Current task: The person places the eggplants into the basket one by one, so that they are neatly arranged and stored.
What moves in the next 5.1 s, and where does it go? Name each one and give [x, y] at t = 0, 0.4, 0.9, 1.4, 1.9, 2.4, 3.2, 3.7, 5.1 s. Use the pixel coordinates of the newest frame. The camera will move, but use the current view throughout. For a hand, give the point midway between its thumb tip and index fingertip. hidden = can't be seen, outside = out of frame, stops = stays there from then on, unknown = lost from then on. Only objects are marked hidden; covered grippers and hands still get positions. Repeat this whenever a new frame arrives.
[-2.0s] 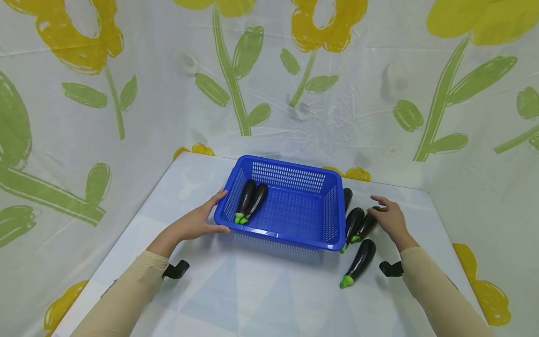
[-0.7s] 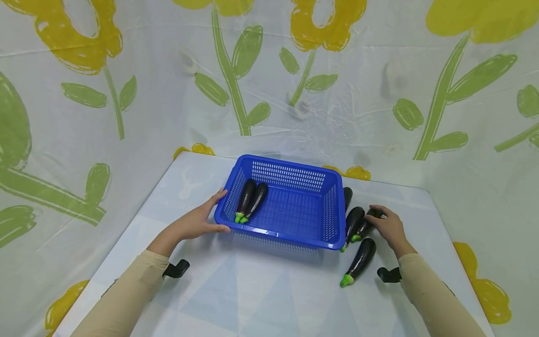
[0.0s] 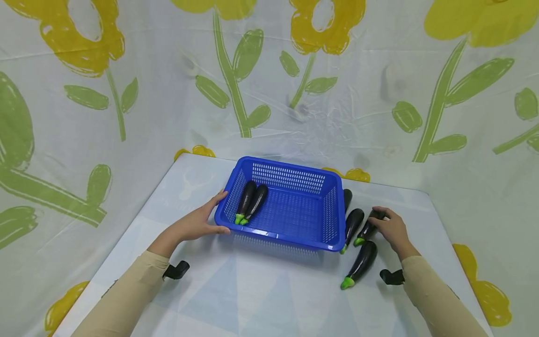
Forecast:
dark purple eggplant: [370, 227] [372, 222] [373, 217] [369, 211] [366, 204] [360, 196] [345, 192] [332, 191] [303, 194]
right hand: [372, 212] [375, 209] [376, 203] [371, 197] [368, 189] [361, 182] [344, 177] [331, 176] [300, 178]

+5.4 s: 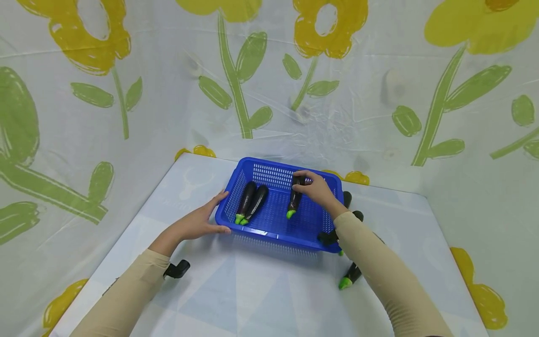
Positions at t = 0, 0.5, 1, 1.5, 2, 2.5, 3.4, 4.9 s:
dark purple eggplant: [296, 197] [286, 198] [281, 200] [276, 205] stops
right hand: [292, 181] [282, 183] [276, 184] [272, 192] [269, 195] [271, 193] [284, 187] [318, 180]

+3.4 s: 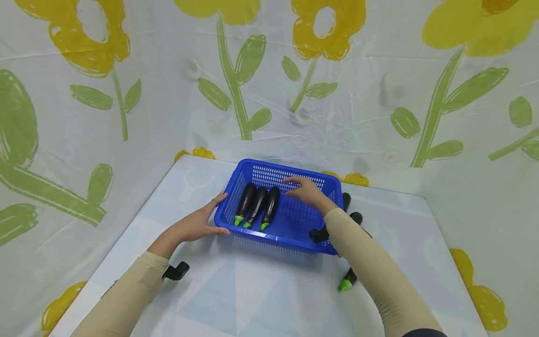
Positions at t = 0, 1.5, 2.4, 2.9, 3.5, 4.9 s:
right hand: [283, 189] [317, 181] [346, 186] [354, 204] [354, 214] [360, 213]

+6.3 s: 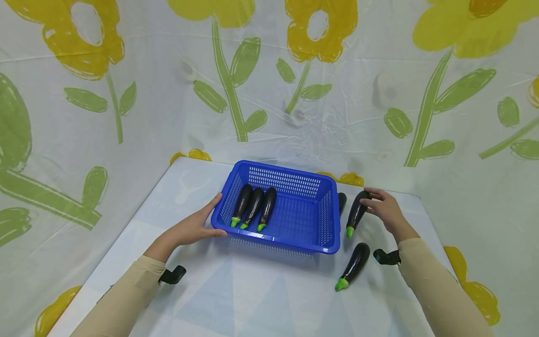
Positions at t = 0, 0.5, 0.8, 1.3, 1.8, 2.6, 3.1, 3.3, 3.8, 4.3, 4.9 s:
dark purple eggplant: [356, 213] [355, 204] [352, 200] [338, 198] [321, 200] [302, 200] [293, 203] [288, 204] [283, 209] stops
right hand: [363, 194] [361, 185] [357, 181] [340, 178] [324, 181] [303, 181] [292, 184] [288, 186] [281, 191] [280, 194] [285, 190]

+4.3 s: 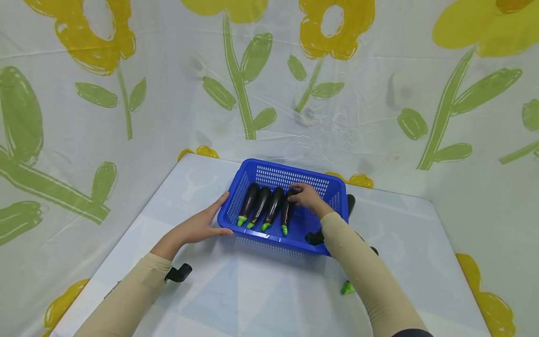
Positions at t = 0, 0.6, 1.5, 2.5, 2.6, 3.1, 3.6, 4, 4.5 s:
right hand: [288, 194] [293, 190] [307, 188] [336, 187] [339, 188] [353, 198] [363, 213] [367, 226] [371, 242]

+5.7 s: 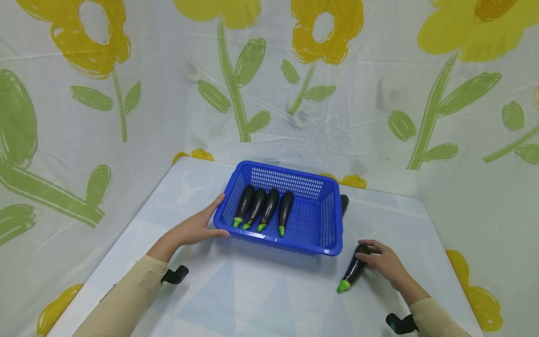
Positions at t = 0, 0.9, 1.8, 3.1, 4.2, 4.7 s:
dark purple eggplant: [355, 267] [358, 262] [361, 231] [326, 208] [303, 211] [299, 214]
right hand: [357, 249] [359, 243] [363, 212] [326, 189] [300, 193] [295, 199]

